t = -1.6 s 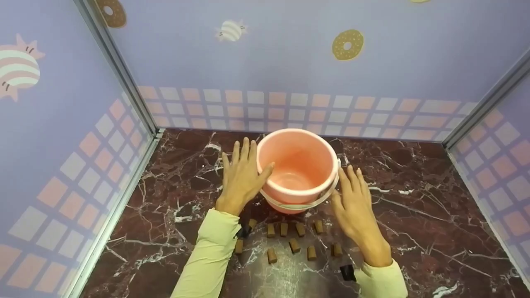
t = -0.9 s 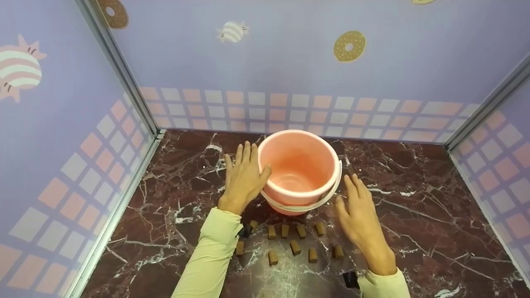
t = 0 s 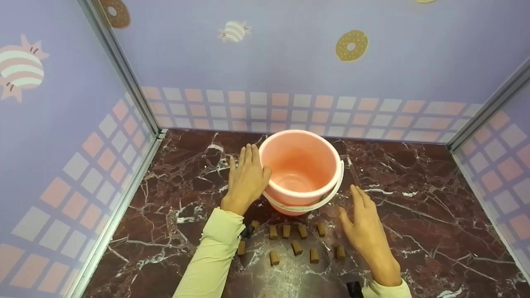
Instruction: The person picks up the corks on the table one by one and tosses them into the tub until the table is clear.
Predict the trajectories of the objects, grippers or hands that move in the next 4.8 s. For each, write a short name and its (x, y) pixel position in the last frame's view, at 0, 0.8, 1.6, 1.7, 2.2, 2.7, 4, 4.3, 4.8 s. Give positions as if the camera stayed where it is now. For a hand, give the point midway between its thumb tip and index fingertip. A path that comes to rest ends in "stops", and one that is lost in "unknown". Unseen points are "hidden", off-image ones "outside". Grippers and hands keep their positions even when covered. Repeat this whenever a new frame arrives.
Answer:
right hand: (343, 193) (346, 205) (344, 216) (344, 216) (340, 221) (337, 226) (334, 241) (333, 243) (334, 248)

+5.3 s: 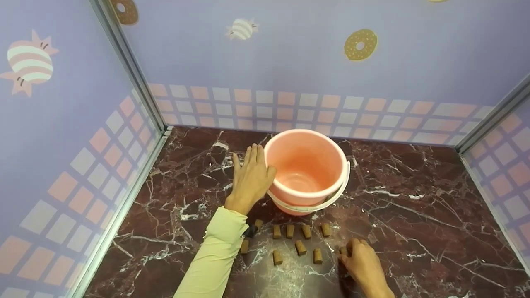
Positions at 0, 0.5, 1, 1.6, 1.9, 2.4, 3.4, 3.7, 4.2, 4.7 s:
brown cork: (343, 252) (343, 251) (342, 249) (344, 244) (345, 240) (345, 232) (348, 219) (348, 215) (349, 209) (348, 201)
right hand: (342, 249) (342, 250) (342, 248) (343, 240) (344, 238) (344, 230) (346, 217) (347, 213) (347, 206) (346, 199)

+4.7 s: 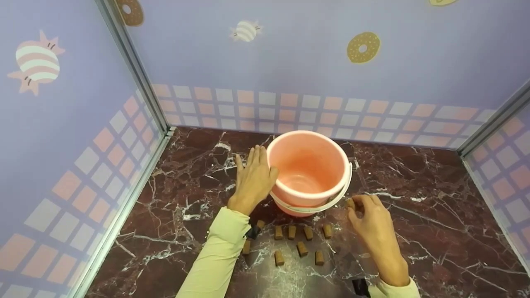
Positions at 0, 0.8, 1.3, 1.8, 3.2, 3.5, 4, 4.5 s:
brown cork: (350, 203) (348, 194) (345, 187) (342, 181) (330, 173) (327, 174) (313, 188) (313, 188)
right hand: (348, 201) (347, 192) (346, 185) (341, 178) (331, 171) (328, 171) (330, 172) (334, 174)

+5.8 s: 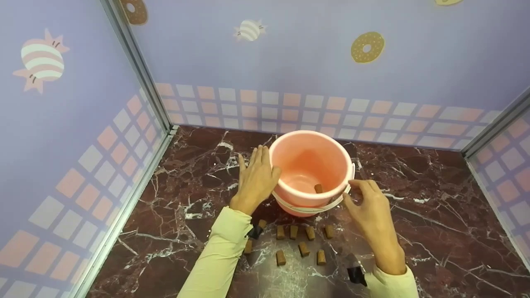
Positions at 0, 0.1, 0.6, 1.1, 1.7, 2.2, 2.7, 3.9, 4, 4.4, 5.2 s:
right hand: (344, 186) (345, 187) (346, 193) (347, 198) (342, 203) (337, 206) (333, 211) (326, 215) (326, 216) (326, 221) (325, 227)

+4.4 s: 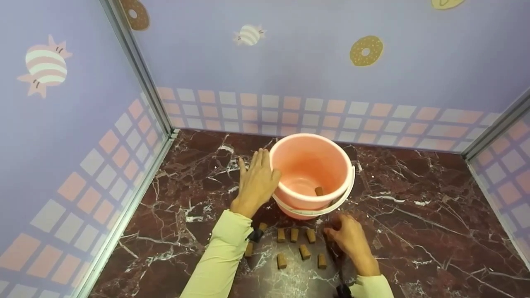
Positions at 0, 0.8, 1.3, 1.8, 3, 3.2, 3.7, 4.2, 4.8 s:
brown cork: (330, 235) (330, 235) (332, 233) (337, 227) (352, 204) (354, 201) (355, 192) (356, 186) (353, 179)
right hand: (327, 224) (326, 230) (329, 228) (335, 222) (350, 200) (352, 196) (353, 188) (352, 182) (350, 174)

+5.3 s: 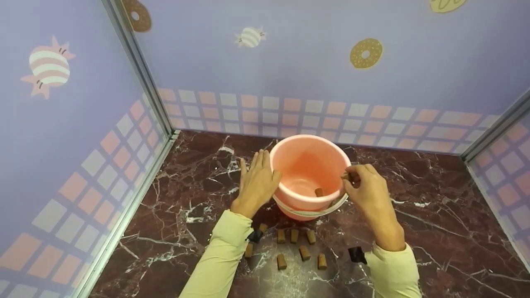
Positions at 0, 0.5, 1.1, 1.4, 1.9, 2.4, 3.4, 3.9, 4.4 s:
brown cork: (345, 176) (339, 176) (336, 177) (319, 181) (292, 187) stops
right hand: (343, 173) (337, 173) (334, 173) (336, 174) (337, 177) (339, 180) (340, 188) (341, 195) (338, 204)

